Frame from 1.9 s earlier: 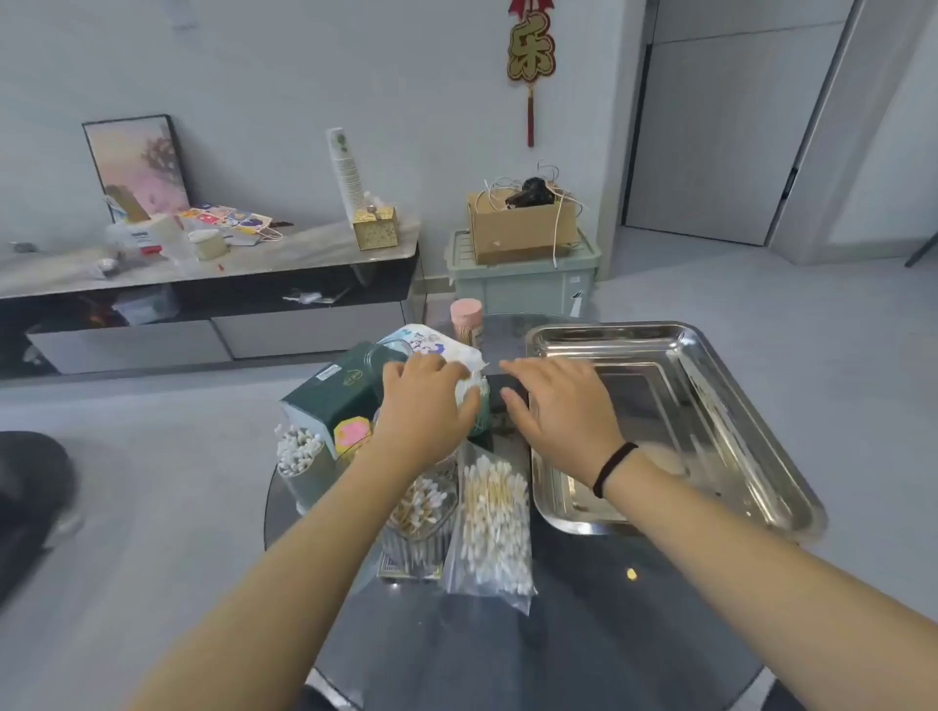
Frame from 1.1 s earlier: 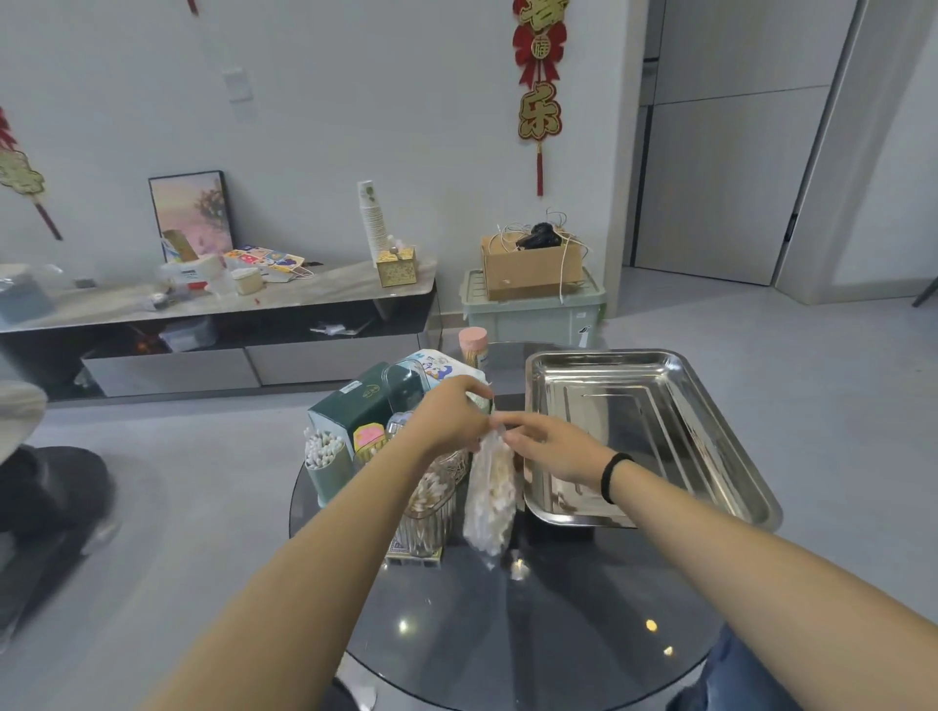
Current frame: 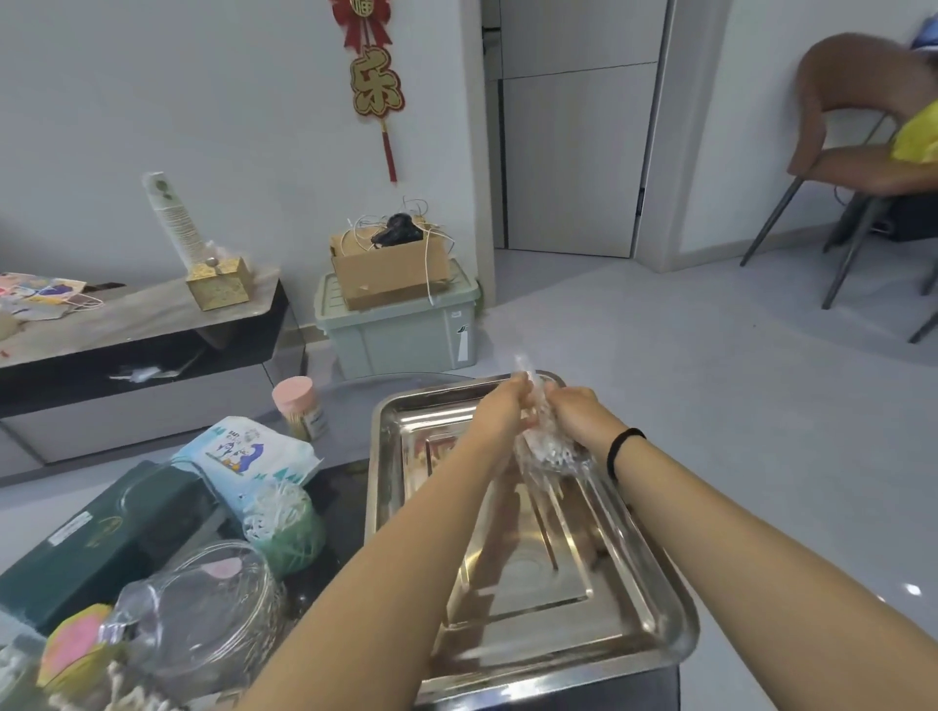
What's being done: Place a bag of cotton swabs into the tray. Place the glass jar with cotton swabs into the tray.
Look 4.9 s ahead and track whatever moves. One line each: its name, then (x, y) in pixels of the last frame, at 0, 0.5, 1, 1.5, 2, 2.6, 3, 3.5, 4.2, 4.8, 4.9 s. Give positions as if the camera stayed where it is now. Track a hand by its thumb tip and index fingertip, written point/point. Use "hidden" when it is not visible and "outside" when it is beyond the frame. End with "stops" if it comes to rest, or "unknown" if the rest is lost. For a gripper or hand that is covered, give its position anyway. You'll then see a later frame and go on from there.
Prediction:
clear ribbed jar of cotton swabs: (129, 695) (129, 695) (129, 695) (227, 707) outside (325, 693) (333, 701) outside stops
clear jar lid: (159, 512) (159, 512) (159, 512) (159, 512) (159, 512) (159, 512) (159, 512) (159, 512) (156, 473) (243, 626) (230, 666)
left hand: (523, 380)/(540, 384) (481, 384)/(495, 387) (239, 650)/(278, 598) outside/(177, 661) outside/(218, 663) (187, 644)/(235, 606) (251, 635)/(280, 602) (103, 626)/(153, 590) (95, 461)/(118, 427) (184, 704)/(198, 643) outside/(220, 677)
right hand: (545, 377)/(543, 403) (505, 396)/(501, 385) (297, 627)/(289, 580) outside/(158, 687) outside/(188, 686) outside/(342, 683) outside/(327, 646) outside/(241, 594) (224, 585)/(257, 518) (267, 584)/(263, 575) (231, 662)/(246, 600)

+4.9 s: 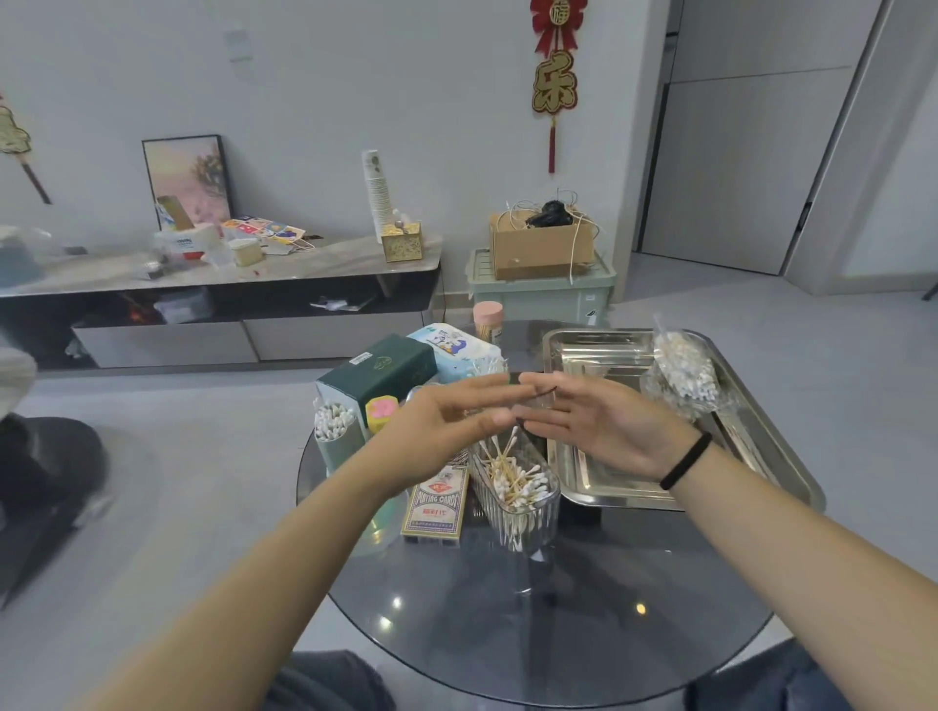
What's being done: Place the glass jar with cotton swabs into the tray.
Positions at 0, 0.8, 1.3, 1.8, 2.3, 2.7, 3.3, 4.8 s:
clear ribbed jar of cotton swabs: (516, 491) (516, 491) (516, 491) (516, 491) (516, 491) (516, 491) (527, 510) (608, 347)
clear jar lid: (525, 396) (516, 458) (521, 459) (522, 461) (524, 463) (521, 467) (520, 470) (608, 323)
left hand: (518, 416)/(538, 383) (532, 517)/(520, 418) (536, 519)/(507, 402) (537, 518)/(505, 399) (536, 519)/(508, 407) (540, 509)/(507, 410) (521, 471)/(499, 409) (596, 334)/(569, 317)
right hand: (542, 379)/(514, 383) (522, 452)/(503, 402) (522, 445)/(506, 400) (521, 438)/(504, 401) (525, 441)/(506, 407) (523, 440)/(502, 408) (525, 439)/(505, 409) (639, 329)/(633, 328)

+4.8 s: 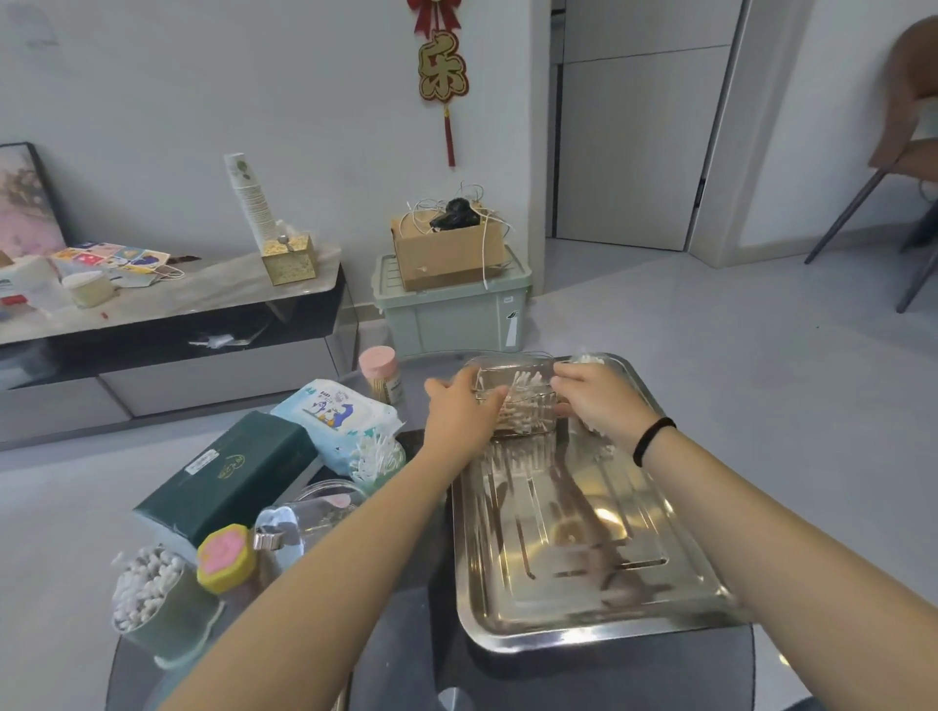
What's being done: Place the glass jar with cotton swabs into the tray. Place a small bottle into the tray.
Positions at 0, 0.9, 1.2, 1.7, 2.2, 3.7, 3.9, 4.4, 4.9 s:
plastic bag of cotton swabs: (589, 361) (589, 361) (589, 361) (589, 361) (589, 361) (606, 376) (610, 377) (597, 388) (597, 388)
small bottle with pink cap: (381, 374) (386, 364) (388, 361) (447, 349) (624, 449) (649, 430) (635, 436) (628, 436) (635, 441)
left hand: (504, 385)/(473, 362) (406, 349)/(386, 334) (392, 367)/(379, 355) (457, 351)/(449, 326) (624, 442)/(610, 418) (600, 365)/(642, 404) (601, 368)/(646, 411) (592, 373)/(601, 401) (413, 488)/(424, 467)
right hand: (551, 377)/(545, 370) (454, 377)/(451, 350) (441, 376)/(441, 356) (490, 338)/(482, 323) (640, 428)/(625, 419) (647, 397)/(663, 390) (628, 409)/(645, 405) (610, 409)/(624, 384) (445, 469)/(433, 439)

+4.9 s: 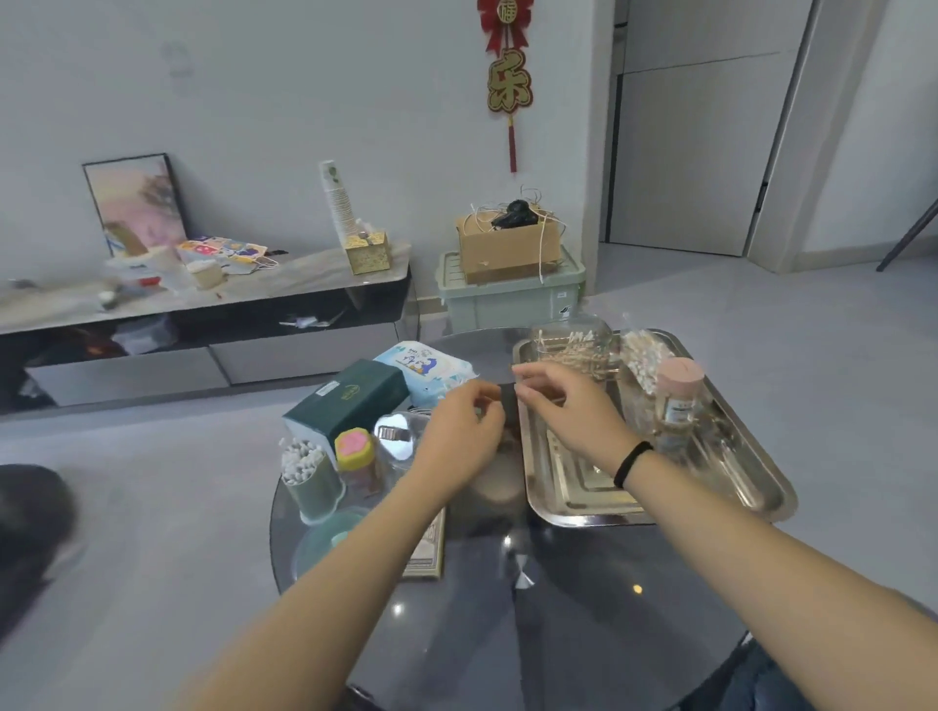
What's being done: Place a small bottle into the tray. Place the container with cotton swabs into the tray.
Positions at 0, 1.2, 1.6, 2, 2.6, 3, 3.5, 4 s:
pale green cotton swab holder: (311, 479) (311, 479) (311, 479) (310, 474) (310, 465) (347, 429) (491, 486) (488, 498)
clear dome cover with silver knob: (402, 434) (408, 429) (417, 402) (427, 395) (374, 401) (437, 380) (536, 393) (495, 408)
left hand: (495, 399)/(501, 388) (426, 437)/(405, 396) (414, 391)/(399, 361) (367, 399)/(378, 384) (320, 484)/(300, 439) (356, 444)/(343, 372) (507, 498)/(480, 411) (498, 511)/(454, 422)
right hand: (518, 388)/(509, 368) (420, 452)/(418, 406) (418, 431)/(422, 381) (423, 414)/(446, 388) (361, 427)/(391, 403) (417, 400)/(451, 368) (511, 408)/(531, 379) (475, 432)/(501, 398)

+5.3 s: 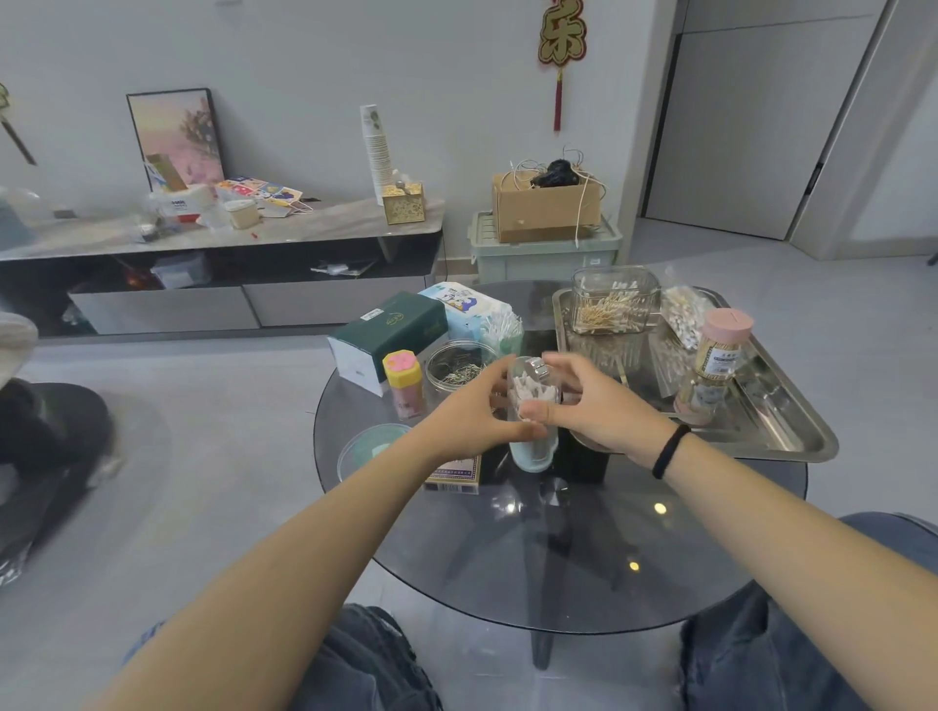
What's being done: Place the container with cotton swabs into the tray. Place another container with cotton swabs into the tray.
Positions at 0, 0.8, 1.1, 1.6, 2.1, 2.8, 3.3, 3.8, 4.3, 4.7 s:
pale green cotton swab holder: (532, 428) (533, 427) (538, 383) (614, 340) (610, 314) (595, 339) (593, 331) stops
clear dome cover with silver knob: (533, 388) (537, 388) (539, 345) (608, 306) (601, 308) (605, 361) stops
translucent green container of white picks: (503, 334) (503, 334) (503, 334) (503, 334) (503, 334) (503, 334) (507, 335) (511, 335) (525, 322) (495, 365)
left hand: (546, 438)/(524, 363) (548, 446)/(523, 378) (549, 403)/(517, 336) (618, 351)/(595, 300) (605, 324)/(590, 298) (601, 362)/(596, 323) (552, 320)/(551, 311) (520, 340)/(506, 300) (529, 328)/(520, 265) (427, 397)/(428, 379)
right hand: (516, 404)/(532, 358) (542, 392)/(533, 384) (557, 344)/(547, 330) (613, 293)/(605, 295) (605, 313)/(610, 294) (611, 344)/(603, 319) (582, 326)/(573, 308) (556, 332)/(554, 309) (527, 355)/(524, 313) (491, 395)/(499, 347)

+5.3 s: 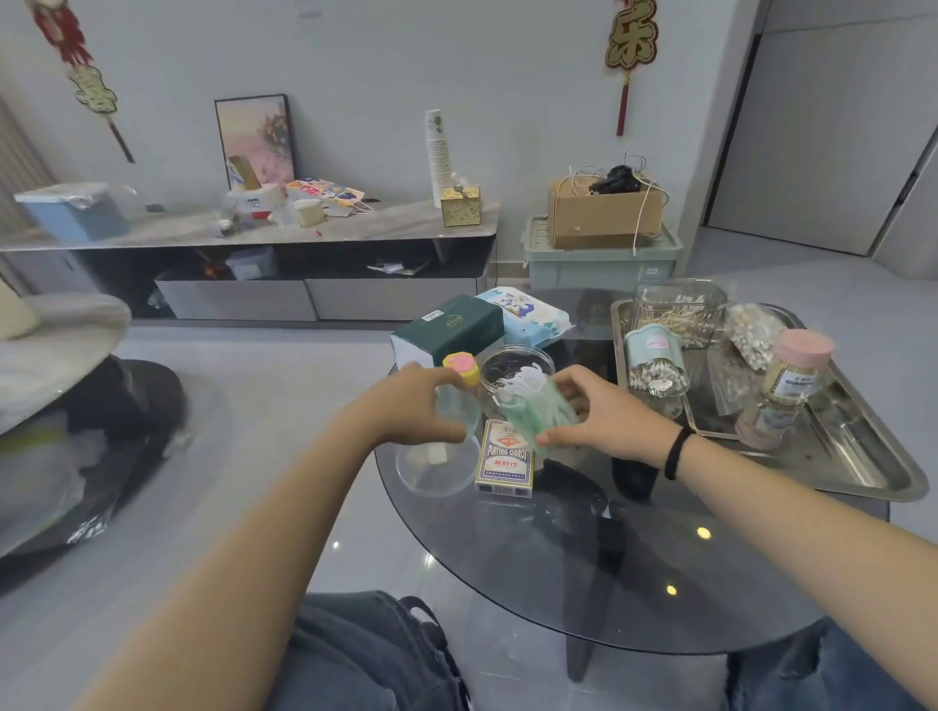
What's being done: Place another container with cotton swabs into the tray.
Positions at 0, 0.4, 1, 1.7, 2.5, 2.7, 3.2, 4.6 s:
translucent green container of white picks: (538, 406) (552, 388) (572, 385) (618, 381) (746, 357) (760, 360) (730, 358) (743, 329)
translucent green lid: (456, 406) (492, 371) (532, 375) (580, 369) (718, 328) (736, 326) (740, 333) (749, 307)
left hand: (459, 432)/(471, 385) (510, 403)/(507, 342) (537, 399)/(546, 348) (603, 396)/(594, 353) (720, 340)/(719, 301) (744, 357)/(753, 306) (728, 367)/(737, 315) (649, 351)/(657, 344)
right hand: (532, 441)/(542, 387) (545, 424)/(550, 361) (560, 415)/(552, 346) (616, 378)/(594, 356) (739, 329)/(700, 336) (755, 331)/(716, 336) (766, 345)/(744, 357) (673, 345)/(663, 342)

